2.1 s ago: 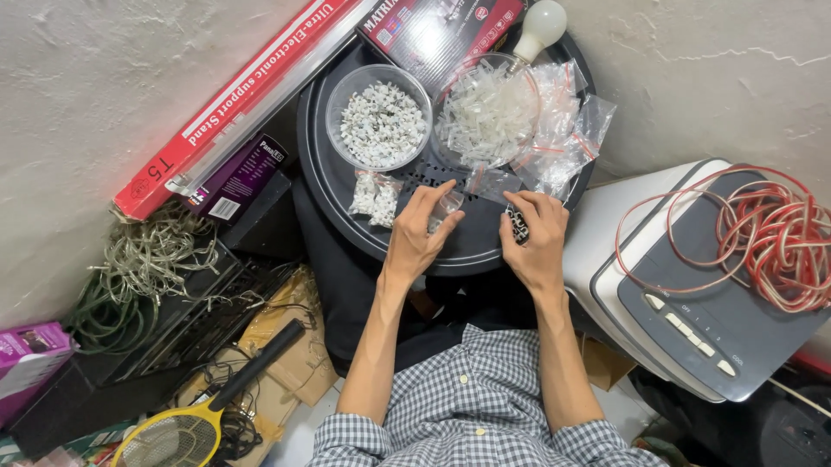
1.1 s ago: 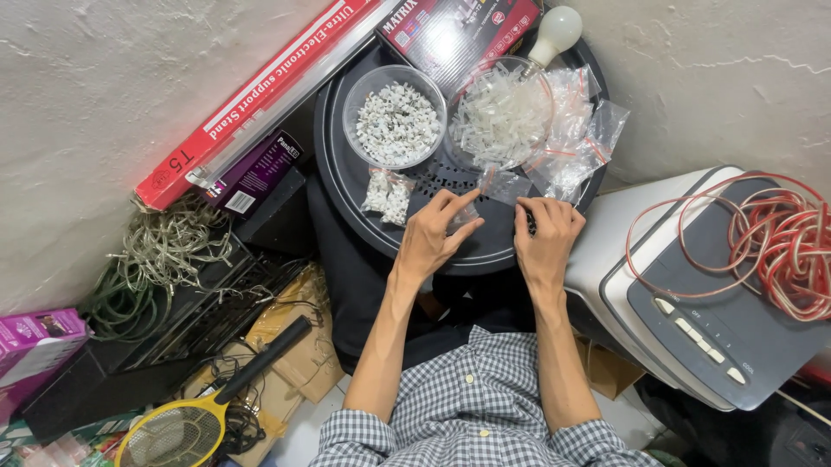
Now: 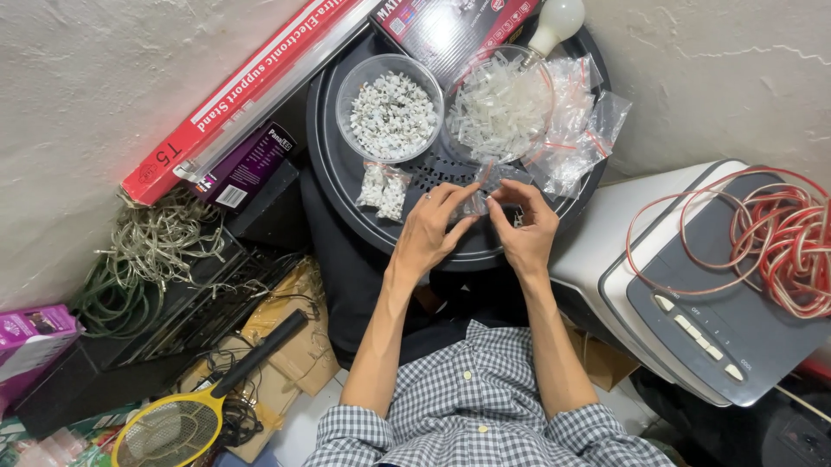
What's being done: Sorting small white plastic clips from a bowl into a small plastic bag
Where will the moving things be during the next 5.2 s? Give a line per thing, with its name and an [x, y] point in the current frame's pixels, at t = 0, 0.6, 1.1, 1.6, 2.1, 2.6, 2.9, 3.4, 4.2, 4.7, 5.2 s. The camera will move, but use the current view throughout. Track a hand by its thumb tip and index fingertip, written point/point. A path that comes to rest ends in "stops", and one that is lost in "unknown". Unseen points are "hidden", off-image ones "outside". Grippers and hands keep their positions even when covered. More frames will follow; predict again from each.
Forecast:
left hand: [475, 218]/[480, 186] [471, 215]/[476, 194] [472, 207]/[475, 183] [462, 200]/[471, 175] [476, 210]/[471, 177] [477, 212]/[473, 178] [474, 208]/[469, 178] [476, 215]/[476, 184] [474, 213]/[473, 179] [470, 205]/[464, 171] [473, 210]/[471, 176]
right hand: [487, 199]/[502, 179] [475, 208]/[473, 181] [512, 198]/[492, 180] [508, 225]/[518, 196] [517, 212]/[511, 204] [525, 210]/[516, 203] [505, 199]/[502, 192] [481, 198]/[486, 192] [528, 193]/[510, 184] [511, 206]/[526, 194] [518, 208]/[519, 202]

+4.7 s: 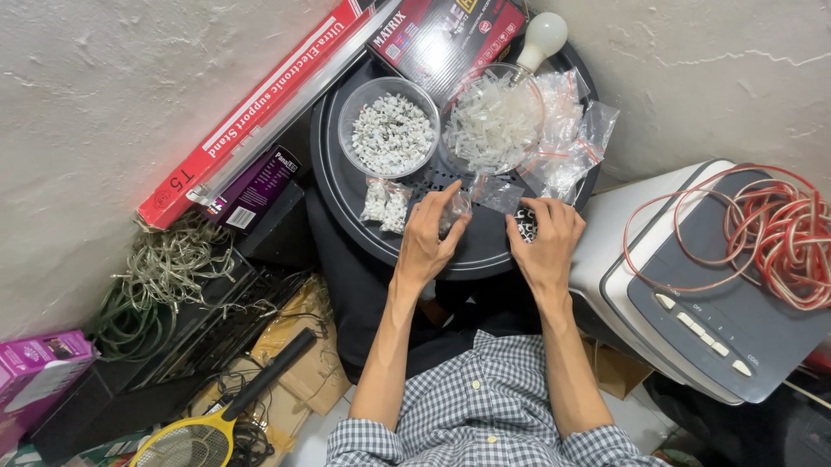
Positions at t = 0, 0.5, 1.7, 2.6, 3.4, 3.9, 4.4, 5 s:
left hand: [468, 216]/[460, 184] [471, 220]/[467, 188] [472, 226]/[472, 195] stops
right hand: [509, 215]/[522, 203] [515, 217]/[516, 211] [481, 204]/[490, 192] [508, 224]/[520, 202] [527, 219]/[522, 210] [534, 216]/[529, 207] [534, 220]/[524, 210] [520, 215]/[529, 213]

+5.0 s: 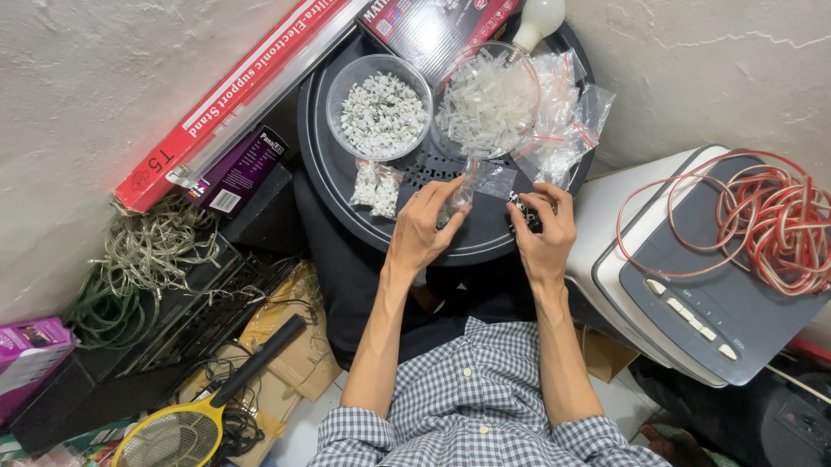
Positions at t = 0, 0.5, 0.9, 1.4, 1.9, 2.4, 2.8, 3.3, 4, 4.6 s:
small white plastic clip: hidden hidden hidden hidden [508, 197] [469, 191] hidden hidden hidden hidden
right hand: [515, 199]/[524, 197] [479, 186]/[484, 185] [476, 191]/[474, 193] [503, 206]/[517, 183] [516, 202]/[514, 191] [475, 193]/[483, 174] [471, 198]/[472, 190] [480, 201]/[458, 187] [517, 210]/[515, 196] [517, 205]/[511, 191]

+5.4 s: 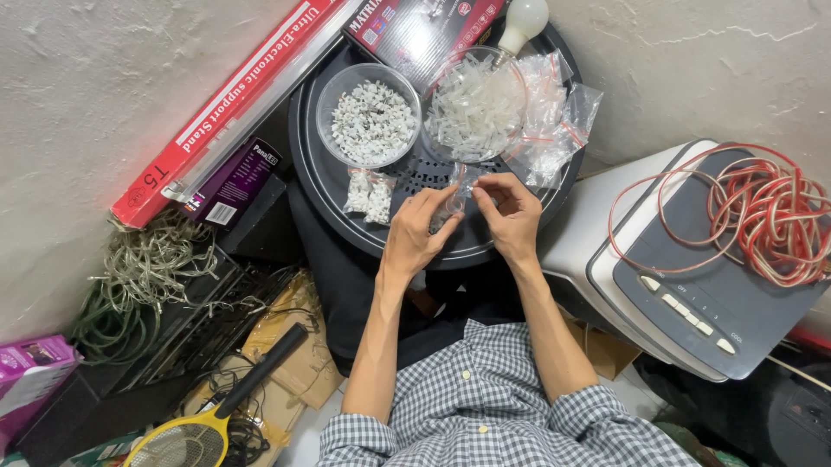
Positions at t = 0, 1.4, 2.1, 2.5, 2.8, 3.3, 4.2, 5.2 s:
small white plastic clip: hidden hidden hidden [505, 197] [500, 197] [483, 196] hidden hidden
right hand: [472, 189]/[479, 178] [465, 199]/[468, 190] [507, 219]/[512, 193] [507, 201]/[503, 191] [500, 197]/[508, 190] [480, 194]/[489, 189] [458, 208]/[449, 191] [520, 197]/[508, 188]

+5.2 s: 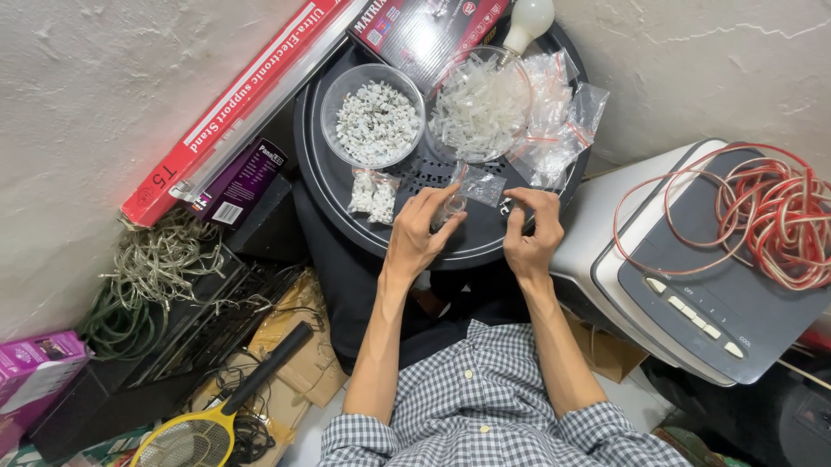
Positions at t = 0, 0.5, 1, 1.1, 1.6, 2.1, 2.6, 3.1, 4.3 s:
right hand: [522, 198]/[510, 189] [505, 202]/[509, 191] [495, 195]/[495, 191] [489, 194]/[486, 191] [469, 201]/[475, 193] [507, 188]/[492, 183] [481, 196]/[479, 185] [473, 199]/[479, 196] [466, 216]/[452, 190]

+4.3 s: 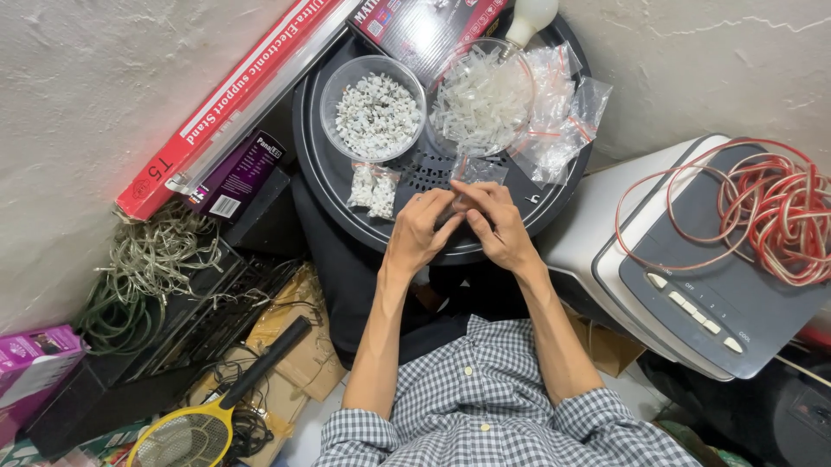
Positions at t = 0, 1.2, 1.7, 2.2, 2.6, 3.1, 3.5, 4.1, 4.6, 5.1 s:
small white plastic clip: [534, 198] hidden [492, 197] [462, 202] hidden hidden hidden hidden hidden hidden
right hand: [468, 211]/[454, 184] [524, 196]/[514, 190] [494, 186]/[498, 175] [469, 195]/[485, 173] [482, 192]/[471, 182] [476, 199]/[458, 186] [499, 167]/[496, 159] [500, 162]/[499, 157] [499, 165]/[495, 150] [496, 153]/[486, 144]

